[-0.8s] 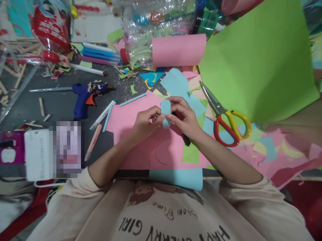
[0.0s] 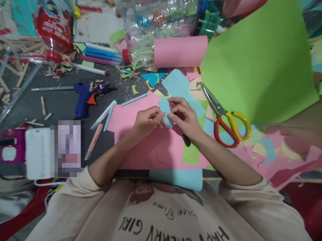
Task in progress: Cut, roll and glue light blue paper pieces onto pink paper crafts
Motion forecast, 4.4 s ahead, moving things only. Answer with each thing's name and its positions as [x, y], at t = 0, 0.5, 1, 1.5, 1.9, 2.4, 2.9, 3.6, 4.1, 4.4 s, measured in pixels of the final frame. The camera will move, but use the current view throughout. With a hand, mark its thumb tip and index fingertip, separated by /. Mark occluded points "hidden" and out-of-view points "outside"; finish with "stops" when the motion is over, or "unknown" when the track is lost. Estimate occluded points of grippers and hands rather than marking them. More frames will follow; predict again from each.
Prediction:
small rounded light blue paper piece: [166, 112] [165, 111] [168, 112] [169, 107] [170, 108] [174, 108] [178, 111] [178, 113] [170, 113] [168, 113]
left hand: [165, 113]/[159, 122] [165, 115]/[160, 118] [160, 108]/[160, 108] [158, 113]/[165, 107] [164, 119]/[170, 109] [171, 127]/[178, 106] [174, 132]/[178, 105] [176, 131]/[179, 106] [169, 120]/[165, 117] [166, 117]/[163, 117]
right hand: [167, 114]/[171, 119] [167, 115]/[170, 118] [171, 113]/[172, 115] [173, 108]/[174, 111] [172, 109]/[173, 111] [176, 107]/[173, 110] [173, 110]/[171, 111] [173, 111]/[172, 112] [173, 114]/[169, 116] [169, 116]/[166, 118]

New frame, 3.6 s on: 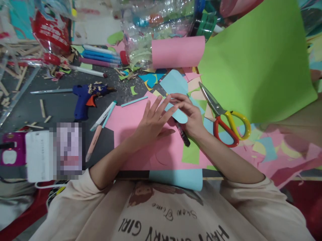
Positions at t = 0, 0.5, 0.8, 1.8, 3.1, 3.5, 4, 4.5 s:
small rounded light blue paper piece: [177, 114] [169, 114] [167, 114] [165, 118] [164, 119] [164, 116] [164, 112] [166, 110]
left hand: [175, 132]/[177, 106] [168, 120]/[164, 118] [165, 118]/[162, 118] [168, 118]/[165, 121] [165, 116]/[162, 117] [166, 118]/[162, 120] [166, 115]/[161, 120] [164, 115]/[162, 117]
right hand: [172, 112]/[171, 112] [171, 115]/[168, 117] [168, 117]/[165, 119] [166, 118]/[164, 119] [168, 117]/[168, 111] [167, 116]/[168, 118] [168, 116]/[167, 116] [169, 115]/[170, 118]

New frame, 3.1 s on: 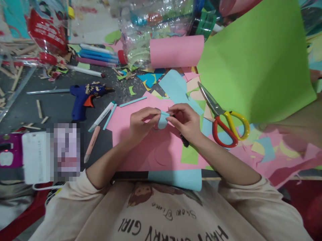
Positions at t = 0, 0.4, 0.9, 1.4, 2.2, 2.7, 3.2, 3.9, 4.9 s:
small rounded light blue paper piece: [163, 119] [162, 116] [163, 112] [165, 111] [166, 112] [166, 111] [163, 111] [165, 113] [165, 118]
left hand: [164, 116]/[161, 118] [165, 118]/[161, 120] [165, 116]/[160, 121] [163, 115]/[161, 117] [164, 116]/[162, 118] [164, 116]/[160, 115] [164, 116]/[166, 112] [164, 116]/[166, 114] [164, 115]/[163, 116]
right hand: [167, 118]/[167, 112] [166, 116]/[166, 119] [167, 116]/[166, 117] [168, 115]/[169, 119] [165, 115]/[172, 121] [167, 114]/[170, 118] [165, 115]/[168, 119] [166, 114]/[168, 119] [167, 112]/[167, 116]

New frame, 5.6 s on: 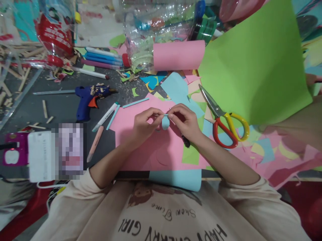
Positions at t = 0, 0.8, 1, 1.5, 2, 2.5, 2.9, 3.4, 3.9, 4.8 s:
small rounded light blue paper piece: [166, 120] [163, 110] [160, 107] [157, 105] [131, 110] [110, 106] [138, 101] [130, 103] stops
plastic bottle wrapped in pink paper: [168, 56] [168, 56] [168, 56] [168, 56] [166, 57] [178, 96] [177, 112] [179, 108] [196, 64] [196, 64]
light blue paper sheet: [179, 92] [179, 92] [179, 92] [179, 92] [179, 92] [179, 92] [179, 92] [179, 92] [179, 92] [157, 105]
black marker pen: [186, 141] [186, 141] [182, 122] [208, 93] [210, 94] [212, 95] stops
left hand: [162, 116]/[163, 118] [159, 111]/[153, 113] [156, 107]/[148, 110] [153, 105]/[146, 108] [122, 98]/[128, 109] [94, 91]/[107, 106] [133, 90]/[131, 100] [123, 90]/[131, 87] [146, 106]/[148, 96] [165, 115]/[161, 113]
right hand: [168, 114]/[169, 118] [172, 111]/[171, 110] [171, 122]/[172, 110] [210, 93]/[208, 90] [177, 65]/[168, 42] [190, 98]/[179, 90] [186, 112]/[171, 113] [192, 110]/[181, 103] [193, 88]/[195, 82] [164, 127]/[160, 127]

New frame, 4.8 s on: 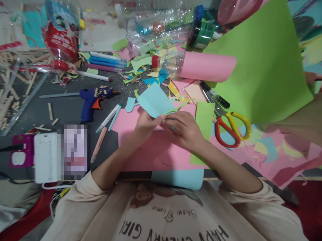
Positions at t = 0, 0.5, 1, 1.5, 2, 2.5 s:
light blue paper sheet: [158, 106] [162, 111] [168, 116] [175, 118] [173, 112] [173, 110]
left hand: [167, 115]/[163, 114] [156, 114]/[157, 103] [162, 116]/[164, 106] [169, 123]/[166, 103] [165, 125]/[163, 96] [164, 123]/[158, 92]
right hand: [166, 127]/[162, 128] [180, 112]/[177, 112] [171, 123]/[163, 114] [177, 120]/[171, 103] [184, 118]/[181, 98] [228, 131]/[227, 114]

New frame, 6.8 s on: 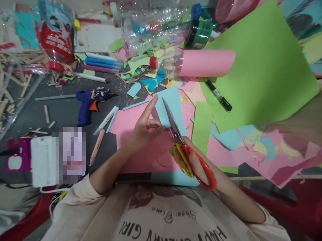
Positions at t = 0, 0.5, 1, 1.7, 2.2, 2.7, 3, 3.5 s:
light blue paper sheet: [174, 111] [175, 112] [179, 114] [181, 126] [180, 124] [189, 112] [164, 112] [158, 109]
scissors with red and yellow handles: [181, 144] [181, 141] [182, 139] [220, 121] stops
light blue paper offcut: hidden hidden [160, 110] [166, 119] stops
left hand: [169, 129]/[158, 95] [169, 129]/[160, 99] [164, 124]/[155, 97] [147, 109]/[151, 101] [167, 128]/[171, 119] [156, 116]/[159, 101] [161, 119]/[159, 97] [154, 115]/[153, 96]

